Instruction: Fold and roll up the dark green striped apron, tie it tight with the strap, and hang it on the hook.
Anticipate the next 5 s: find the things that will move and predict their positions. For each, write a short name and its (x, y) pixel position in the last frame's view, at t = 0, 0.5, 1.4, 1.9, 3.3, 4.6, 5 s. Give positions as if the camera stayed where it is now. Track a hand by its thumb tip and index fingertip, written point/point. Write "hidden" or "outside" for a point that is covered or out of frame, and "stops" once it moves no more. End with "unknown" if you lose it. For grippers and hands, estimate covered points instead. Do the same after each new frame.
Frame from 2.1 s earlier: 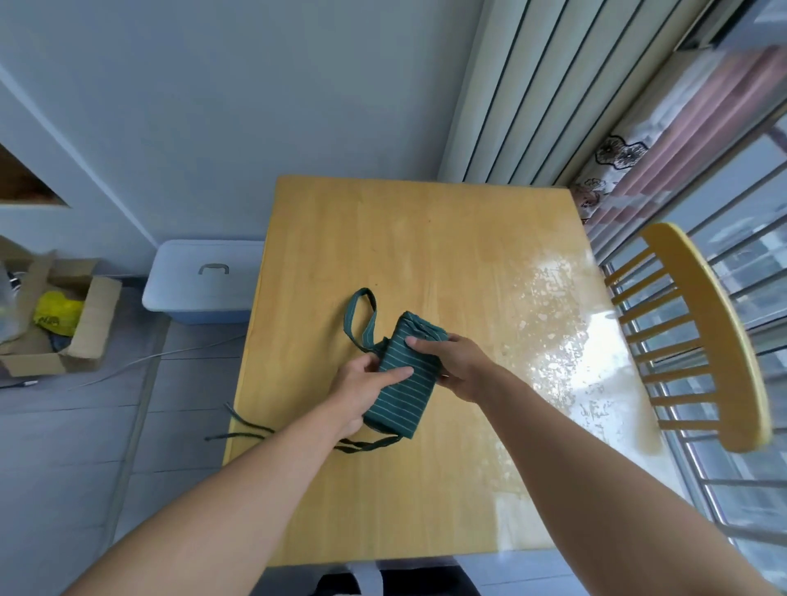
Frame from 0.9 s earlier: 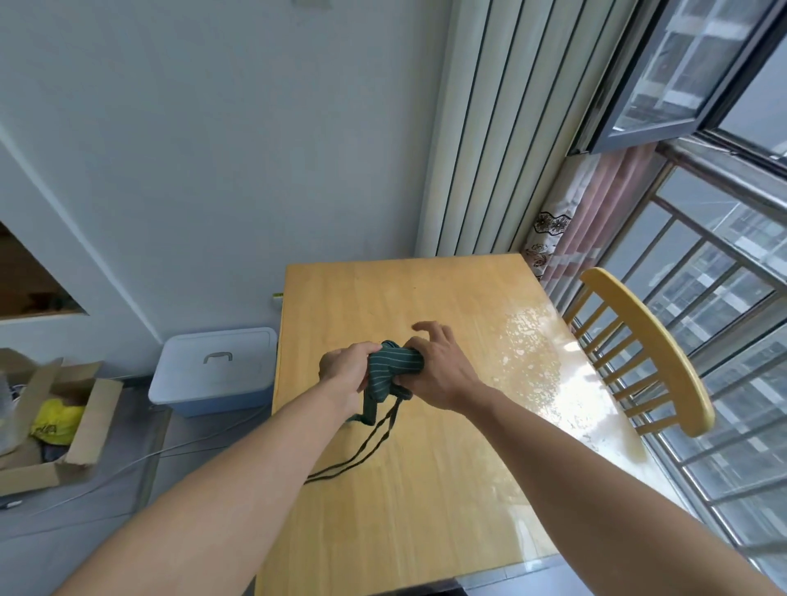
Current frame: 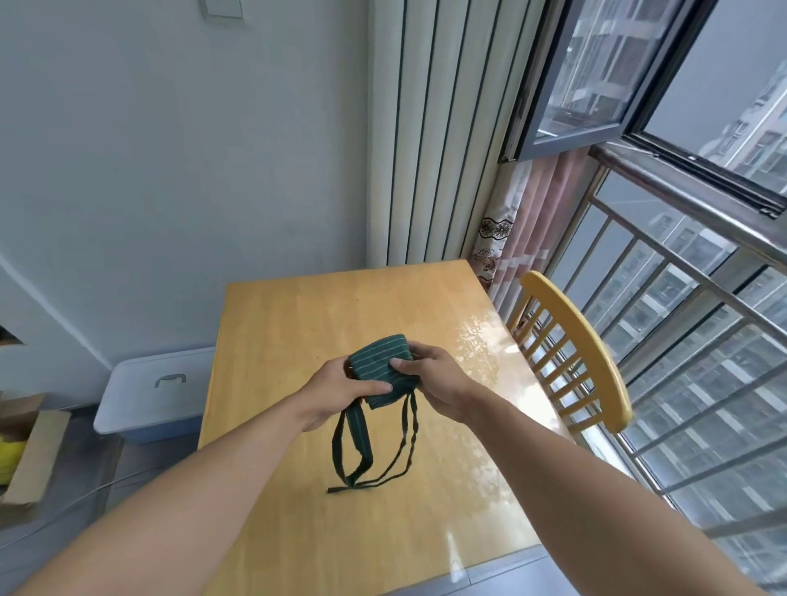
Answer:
dark green striped apron: (382, 369) (394, 362) (384, 345) (391, 340) (383, 333) (401, 389) (393, 393)
left hand: (394, 388)/(381, 368) (410, 363)/(394, 373) (372, 359)/(374, 315) (380, 337)/(385, 326) (374, 329)/(370, 309) (394, 385)/(408, 381) (389, 384)/(396, 385)
right hand: (393, 363)/(387, 349) (405, 360)/(401, 362) (385, 325)/(387, 331) (402, 341)/(404, 321) (403, 339)/(399, 336) (431, 365)/(430, 378) (413, 359)/(401, 359)

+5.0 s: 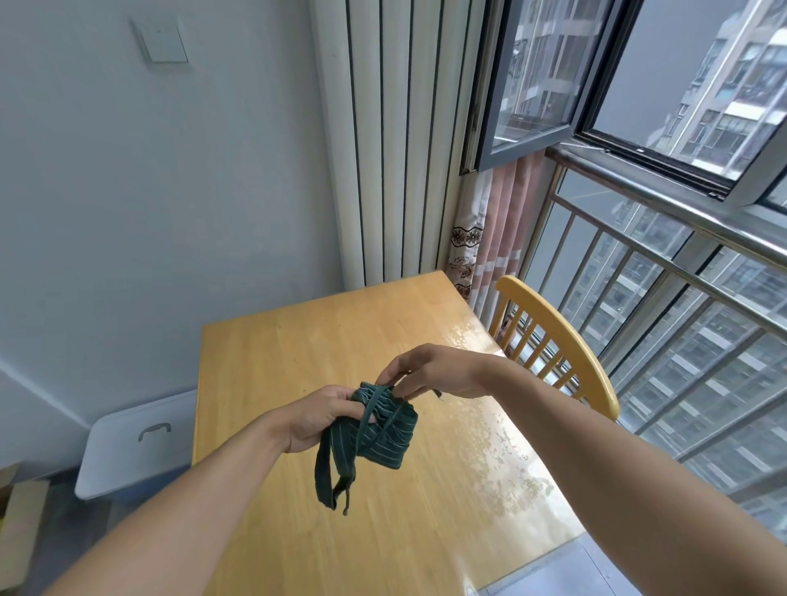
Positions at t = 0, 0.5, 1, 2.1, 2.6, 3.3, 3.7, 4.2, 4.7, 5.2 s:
dark green striped apron: (381, 426) (374, 448) (349, 326) (375, 387) (385, 421) (363, 465) (341, 499) (342, 500) (343, 508) (348, 503)
left hand: (376, 419)/(384, 417) (369, 453)/(389, 427) (347, 332)/(357, 316) (369, 406)/(379, 360) (378, 437)/(389, 398) (358, 456)/(344, 458) (338, 503)/(321, 489) (335, 495)/(337, 487) (342, 492)/(338, 493) (346, 493)/(345, 488)
right hand: (397, 389)/(385, 390) (389, 330)/(392, 342) (389, 385)/(386, 399) (382, 343)/(384, 342) (392, 367)/(400, 372) (388, 406)/(390, 402) (354, 457)/(353, 462) (343, 493)/(341, 493) (313, 475)/(316, 471) (370, 489)/(364, 481)

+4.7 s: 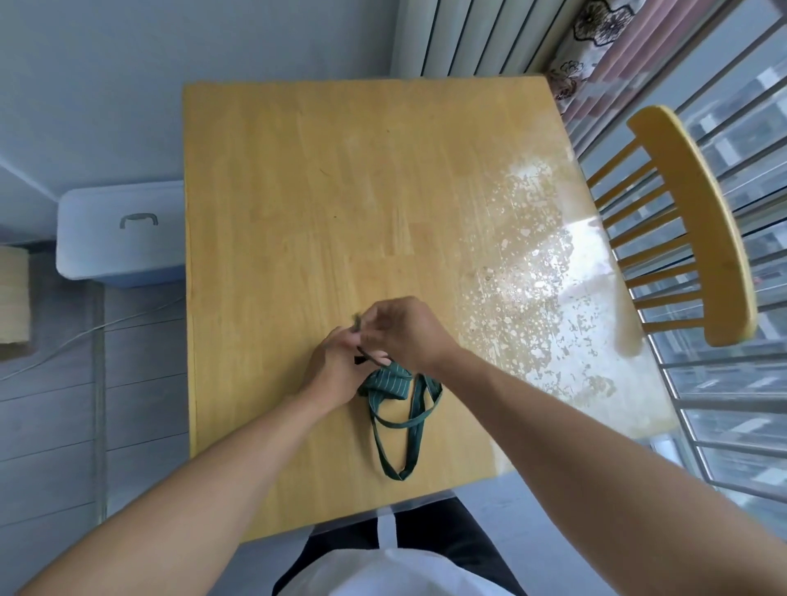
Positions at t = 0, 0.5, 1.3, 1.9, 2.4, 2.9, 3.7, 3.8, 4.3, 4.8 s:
left hand: (381, 356)/(379, 359) (386, 359)/(385, 351) (385, 357)/(385, 356) (379, 361)/(388, 352) (382, 344)/(378, 363) (377, 337)/(382, 348) (389, 370)/(385, 364) (387, 368)/(385, 365) (391, 374)/(381, 367) (379, 355)/(372, 366)
right hand: (356, 340)/(358, 333) (416, 359)/(408, 348) (393, 378)/(405, 371) (395, 368)/(391, 361) (393, 357)/(389, 345) (400, 370)/(395, 377) (383, 359)/(395, 360) (383, 358)/(395, 359) (395, 349)/(397, 357) (391, 350)/(394, 357)

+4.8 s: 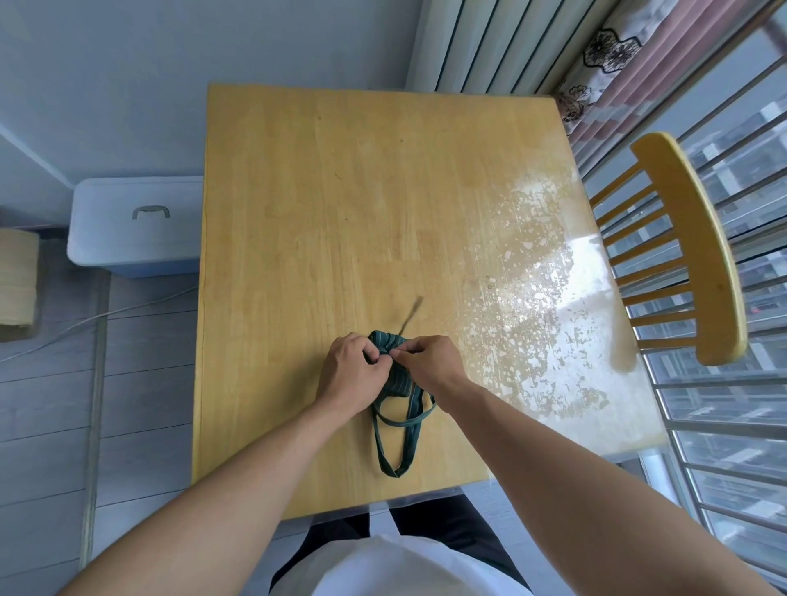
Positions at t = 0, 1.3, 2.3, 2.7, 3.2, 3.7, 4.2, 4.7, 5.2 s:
left hand: (382, 353)/(375, 363) (330, 334)/(338, 343) (370, 340)/(376, 340) (355, 330)/(360, 338) (349, 338)/(358, 343) (386, 361)/(386, 354) (381, 343)/(376, 365) (367, 349)/(378, 363) (378, 355)/(382, 362)
right hand: (393, 350)/(396, 357) (412, 354)/(408, 360) (391, 347)/(385, 354) (401, 344)/(399, 358) (415, 353)/(410, 363) (390, 346)/(390, 347) (394, 355)/(396, 357) (393, 362)/(383, 358) (390, 367)/(379, 344)

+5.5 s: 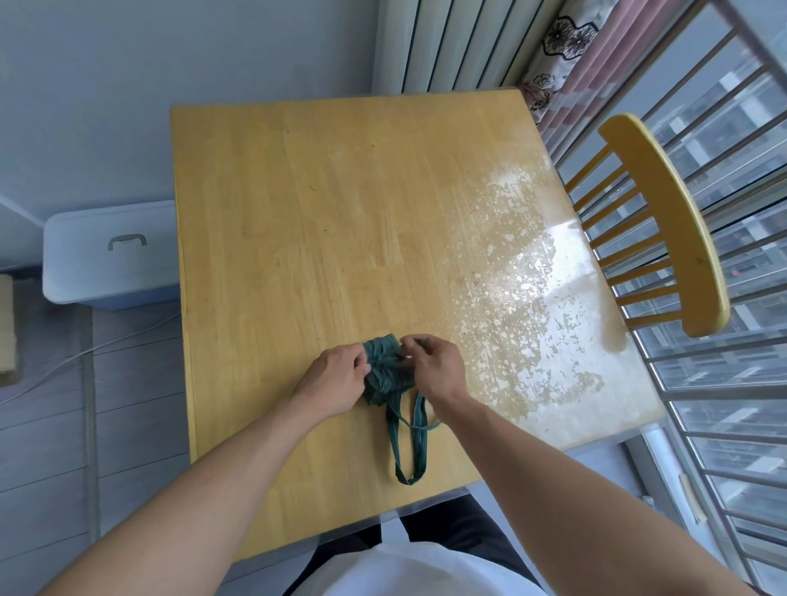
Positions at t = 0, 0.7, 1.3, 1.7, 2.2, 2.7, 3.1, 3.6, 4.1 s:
dark green striped apron: (386, 369) (385, 367) (384, 359) (379, 358) (429, 321) (785, 395) outside hidden hidden
left hand: (362, 362)/(359, 373) (390, 357)/(386, 354) (382, 352)/(374, 346) (363, 327)/(342, 339) (429, 306)/(423, 320) outside/(776, 397) outside outside unknown
right hand: (406, 343)/(397, 345) (401, 332)/(406, 349) (410, 314)/(409, 326) (385, 361)/(409, 374) (445, 330)/(441, 313) (769, 520)/(737, 497) outside unknown

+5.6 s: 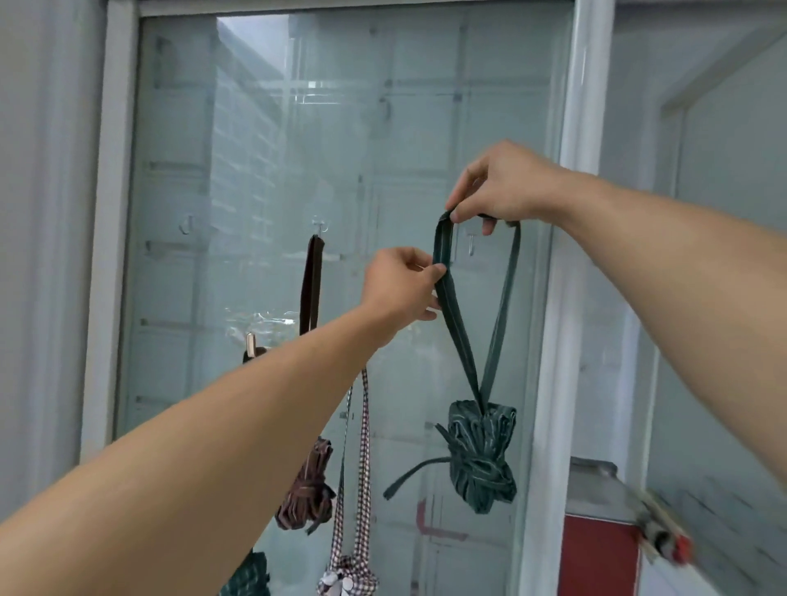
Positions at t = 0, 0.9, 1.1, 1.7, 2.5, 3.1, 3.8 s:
dark green striped apron: (481, 453) (432, 513) (448, 514) (443, 505) (434, 503) (429, 511) (429, 511)
brown rolled apron: (306, 492) (306, 492) (306, 492) (306, 492) (306, 492) (306, 492) (292, 477)
left hand: (438, 268)/(433, 274) (474, 346)/(419, 374) (513, 467)/(436, 458) (423, 476)/(440, 481) (457, 413)/(442, 406) (434, 415)/(413, 405) (270, 487)/(257, 478)
right hand: (457, 221)/(455, 217) (469, 282)/(464, 267) (470, 281)/(464, 265) (469, 284)/(465, 268) (454, 273)/(469, 256) (398, 242)/(408, 243) (290, 473)/(309, 464)

